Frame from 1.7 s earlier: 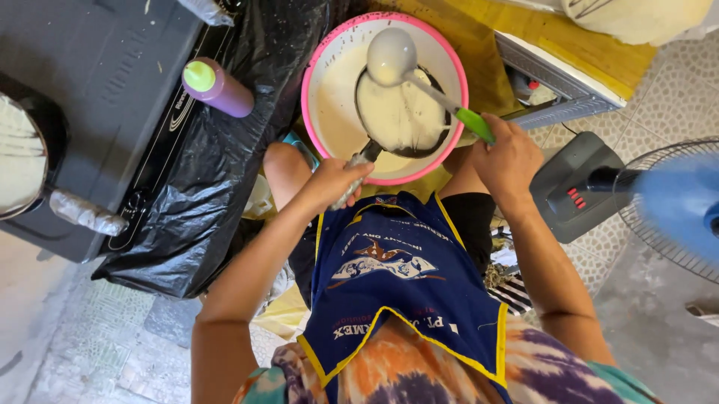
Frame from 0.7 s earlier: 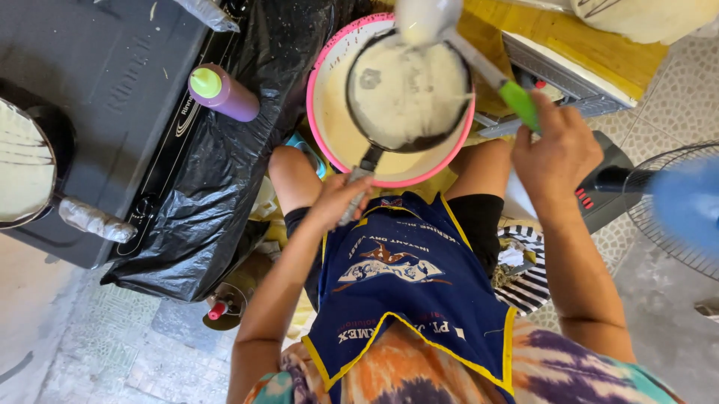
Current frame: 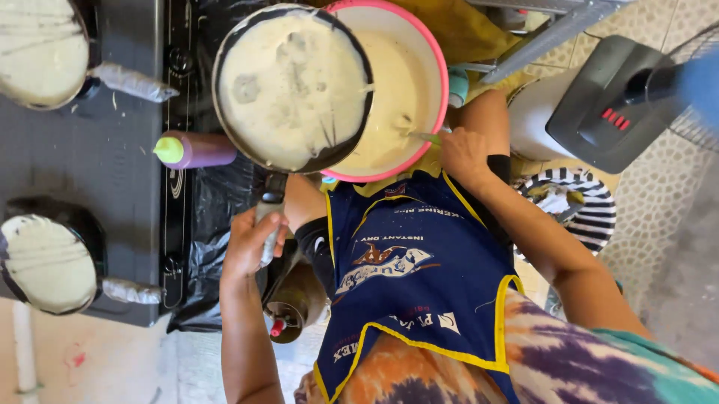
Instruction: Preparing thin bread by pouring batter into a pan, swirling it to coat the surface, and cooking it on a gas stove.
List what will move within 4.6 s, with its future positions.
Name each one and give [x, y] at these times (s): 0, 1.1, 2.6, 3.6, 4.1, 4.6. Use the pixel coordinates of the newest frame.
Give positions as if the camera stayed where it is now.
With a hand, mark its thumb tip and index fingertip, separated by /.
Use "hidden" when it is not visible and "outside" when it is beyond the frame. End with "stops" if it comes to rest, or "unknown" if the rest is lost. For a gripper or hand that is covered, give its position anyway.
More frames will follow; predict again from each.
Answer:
black frying pan with wrapped handle: [293, 89] [285, 102] [250, 138] [40, 261] [44, 258] [67, 264]
black frying pan with wrapped handle: [49, 263] [49, 263] outside outside hidden hidden
ladle with green handle: [422, 135] [431, 146] stops
left hand: [279, 215]/[285, 223] [294, 214]/[290, 230] [216, 204]/[223, 206] [110, 283]/[129, 273] [101, 281]/[124, 271] unknown
right hand: [448, 145]/[446, 145] [434, 84]/[437, 77] [72, 295]/[108, 292] [448, 43]/[421, 30] outside outside

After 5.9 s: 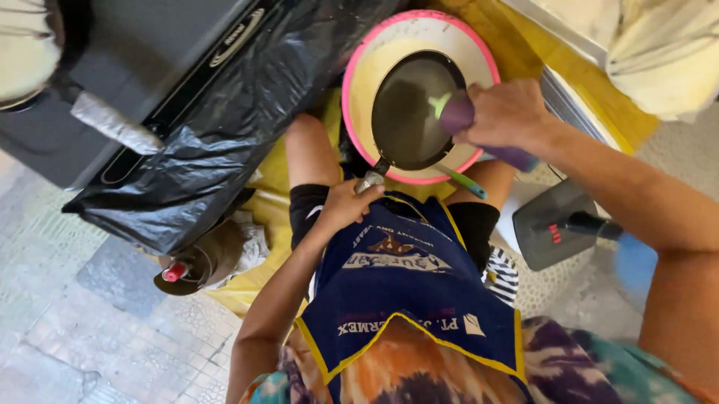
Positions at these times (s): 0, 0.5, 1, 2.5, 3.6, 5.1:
black frying pan with wrapped handle: [418, 110] [454, 108] [212, 43] [418, 58] [450, 28] [481, 87]
ladle with green handle: [460, 180] [460, 180] [460, 180] [497, 117] [499, 92] [468, 155]
purple squeeze bottle with green cap: [485, 132] [525, 185] [374, 36] [274, 29] stops
left hand: [381, 187]/[371, 196] [408, 183]/[400, 194] [279, 190]/[284, 201] [371, 124]/[347, 141] [418, 118]/[421, 140] [394, 141]/[369, 138]
right hand: [453, 145]/[472, 105] [488, 176]/[521, 159] [357, 54]/[386, 6] [556, 158]/[556, 130] [550, 152]/[554, 127] [495, 182]/[500, 174]

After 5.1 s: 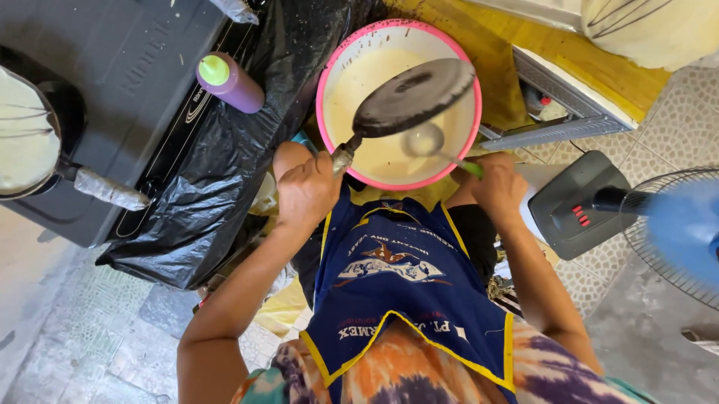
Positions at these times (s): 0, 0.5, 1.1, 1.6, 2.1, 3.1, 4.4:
black frying pan with wrapped handle: [413, 98] [402, 106] [344, 57] outside outside outside hidden
black frying pan with wrapped handle: [236, 9] [236, 9] outside outside outside outside [410, 122]
ladle with green handle: [447, 156] [435, 172] [451, 176] stops
purple squeeze bottle with green cap: [231, 84] [231, 84] [231, 84] [231, 84] [231, 84] [231, 84] [469, 158]
left hand: [346, 164]/[323, 165] [345, 165]/[329, 171] [345, 145]/[343, 166] outside [220, 2]/[274, 9] [417, 95]/[397, 65] [377, 199]/[376, 207]
right hand: [478, 179]/[485, 169] [447, 183]/[447, 174] outside outside outside outside [436, 162]/[459, 136]

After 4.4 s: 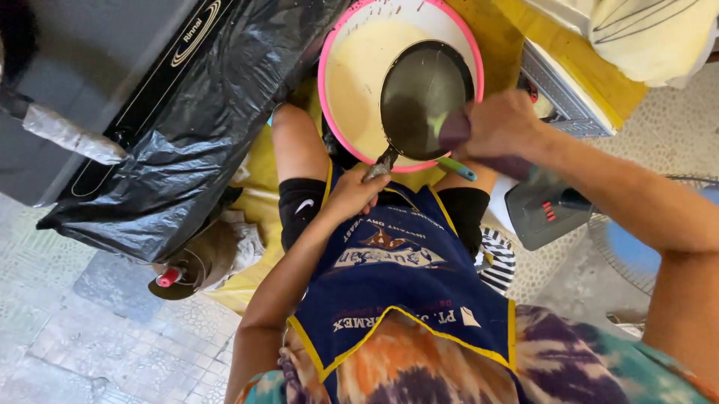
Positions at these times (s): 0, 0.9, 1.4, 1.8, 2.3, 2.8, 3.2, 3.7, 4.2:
black frying pan with wrapped handle: [427, 100] [13, 70] [309, 68] [387, 72] [393, 56] [366, 36] [383, 11] [446, 92] [472, 77]
ladle with green handle: [455, 167] [435, 160] [425, 156] [474, 117] [472, 107] [475, 45] [475, 63] [479, 86] [501, 86]
purple squeeze bottle with green cap: [483, 144] [278, 21] [249, 23] stops
left hand: [387, 177]/[383, 186] [211, 220]/[223, 228] [309, 192]/[302, 213] [344, 149]/[323, 167] [349, 125]/[331, 144] [337, 114]/[339, 138] [382, 127]/[385, 141] [412, 136]/[399, 157] [411, 162]/[402, 175]
right hand: [453, 145]/[476, 120] [261, 44]/outside [432, 166]/[435, 156] [502, 135]/[503, 133] [531, 149]/[526, 118] [529, 111]/[532, 77] [541, 130]/[537, 98] [521, 148]/[528, 118] [541, 157]/[555, 126]

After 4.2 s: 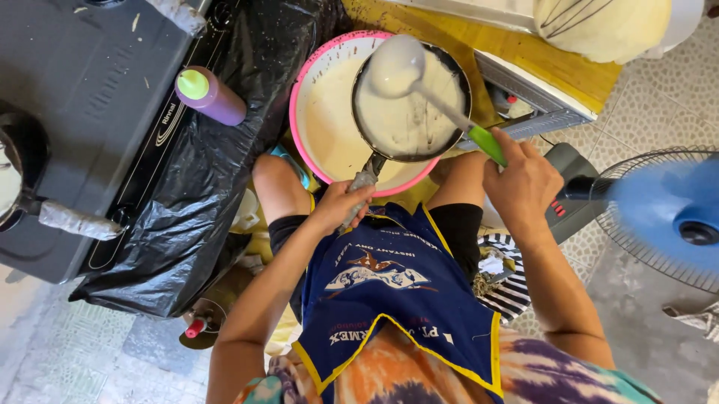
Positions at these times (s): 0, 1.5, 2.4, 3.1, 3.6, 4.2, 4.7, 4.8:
black frying pan with wrapped handle: [9, 180] [9, 180] [118, 34] outside outside [130, 54] [174, 150] [223, 138]
black frying pan with wrapped handle: [411, 101] [344, 111] outside outside stops
ladle with green handle: [438, 103] hidden [431, 178] stops
purple squeeze bottle with green cap: [211, 97] [211, 97] [211, 97] [211, 97] [211, 97] [235, 90] [254, 84] [302, 86]
left hand: [372, 187]/[367, 201] [316, 185]/[310, 191] [45, 228]/[77, 230] [63, 210]/[81, 177] unknown
right hand: [493, 162]/[497, 130] [310, 187]/[313, 178] [191, 108]/[145, 112] outside outside [290, 121]/[276, 144] [241, 84]/[254, 46] [288, 87]/[302, 51]

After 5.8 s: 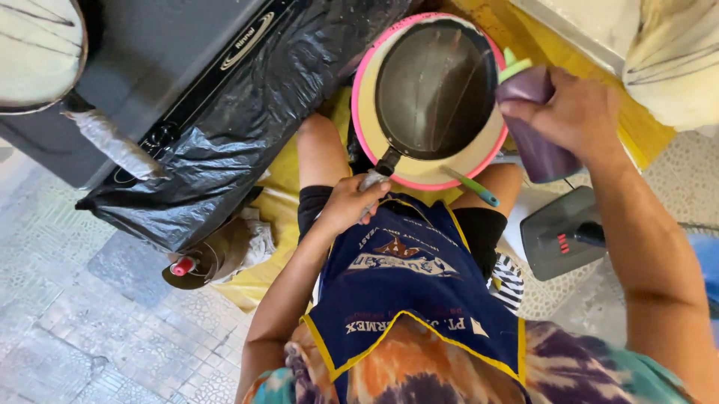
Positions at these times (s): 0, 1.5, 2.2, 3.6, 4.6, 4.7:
black frying pan with wrapped handle: [436, 89] [435, 74] [415, 44] [483, 103] [506, 100] [504, 98]
ladle with green handle: [472, 186] [524, 139] [517, 74] [543, 100] [550, 89] [538, 106]
purple squeeze bottle with green cap: [536, 121] [296, 42] stops
left hand: [387, 183]/[378, 196] [374, 144]/[346, 146] [384, 112]/[377, 137] [422, 179]/[410, 183] [434, 197]/[426, 199] [432, 195]/[423, 197]
right hand: [500, 104]/[540, 84] [578, 165]/[571, 142] [570, 136]/[570, 108] [568, 168]/[587, 144] [602, 167]/[605, 140] [603, 170]/[603, 145]

